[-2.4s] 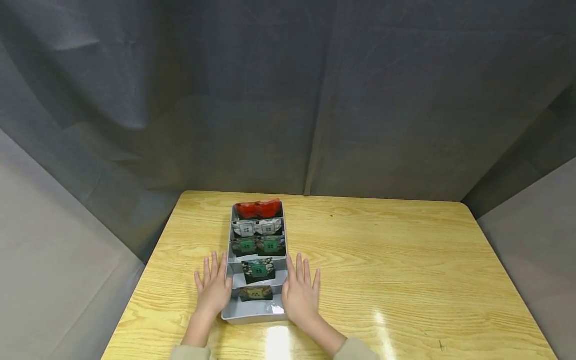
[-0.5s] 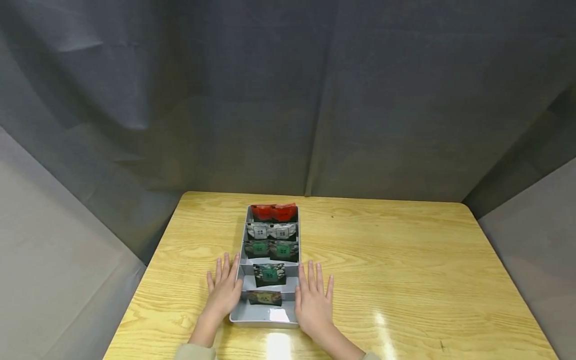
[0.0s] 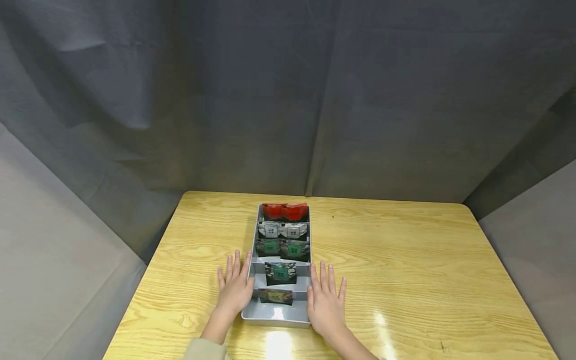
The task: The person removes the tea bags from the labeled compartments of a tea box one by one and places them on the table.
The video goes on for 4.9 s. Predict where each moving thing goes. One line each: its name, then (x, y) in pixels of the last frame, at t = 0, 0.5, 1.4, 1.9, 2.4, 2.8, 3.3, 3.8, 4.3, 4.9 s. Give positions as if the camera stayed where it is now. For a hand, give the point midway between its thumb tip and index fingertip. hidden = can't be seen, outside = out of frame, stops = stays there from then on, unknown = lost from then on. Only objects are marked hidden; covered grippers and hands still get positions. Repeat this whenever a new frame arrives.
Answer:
yellow-label tea bag: (275, 296) (275, 296) (275, 296) (275, 296) (275, 296) (275, 296) (276, 296) (276, 295) (286, 286) (326, 247)

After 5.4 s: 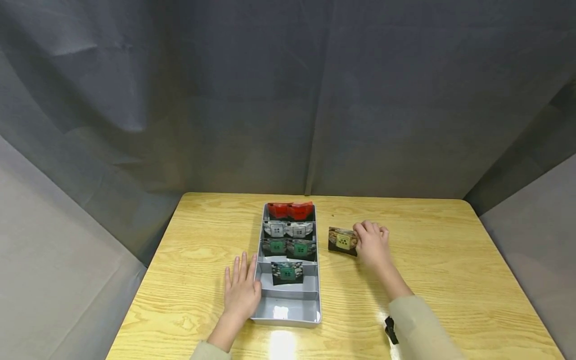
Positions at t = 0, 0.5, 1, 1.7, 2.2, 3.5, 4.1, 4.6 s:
yellow-label tea bag: (343, 241) (342, 248) (342, 255) stops
right hand: (361, 231) (358, 234) (360, 242) (359, 243) (356, 235) (301, 260) (300, 263) (299, 265)

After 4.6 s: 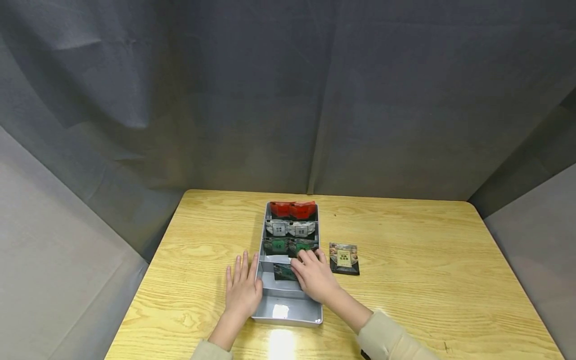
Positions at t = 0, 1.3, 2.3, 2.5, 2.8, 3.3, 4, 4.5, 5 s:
teal-label tea bag: (287, 272) (368, 249) (375, 261) stops
right hand: (301, 265) (382, 238) (384, 245) (383, 245) (383, 245) (383, 245) (362, 231) (324, 236) (314, 240)

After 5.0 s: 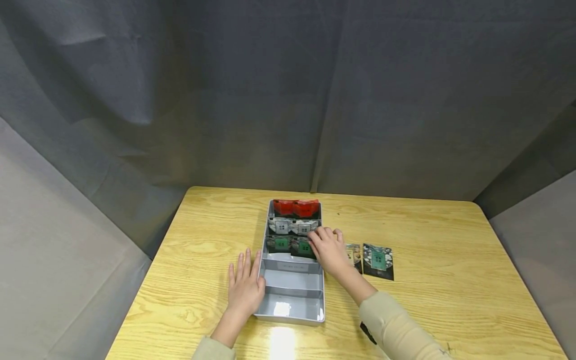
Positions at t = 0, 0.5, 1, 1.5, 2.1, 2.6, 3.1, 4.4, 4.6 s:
green-label tea bag: (304, 247) (304, 246) (310, 239) (361, 231) (409, 252) (417, 266) (412, 265) stops
right hand: (316, 238) (317, 242) (328, 232) (378, 226) (423, 241) (427, 251) (419, 249) (417, 246) (411, 238)

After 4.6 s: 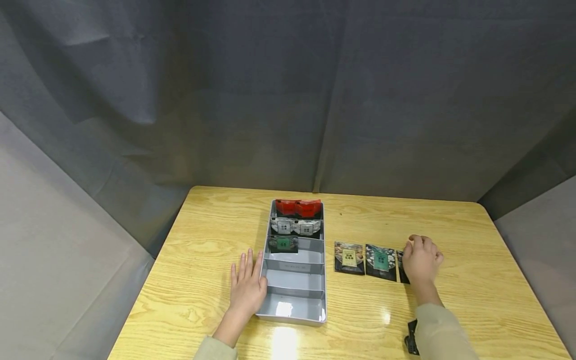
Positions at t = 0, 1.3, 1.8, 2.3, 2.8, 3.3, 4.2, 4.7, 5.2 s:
green-label tea bag: (284, 244) (284, 244) (280, 244) (280, 246) (293, 240) (339, 233) (439, 254) (453, 271) (446, 273)
right hand: (414, 239) (300, 235) (293, 237) (292, 238) (309, 231) (356, 224) (454, 248) (462, 260) (457, 260)

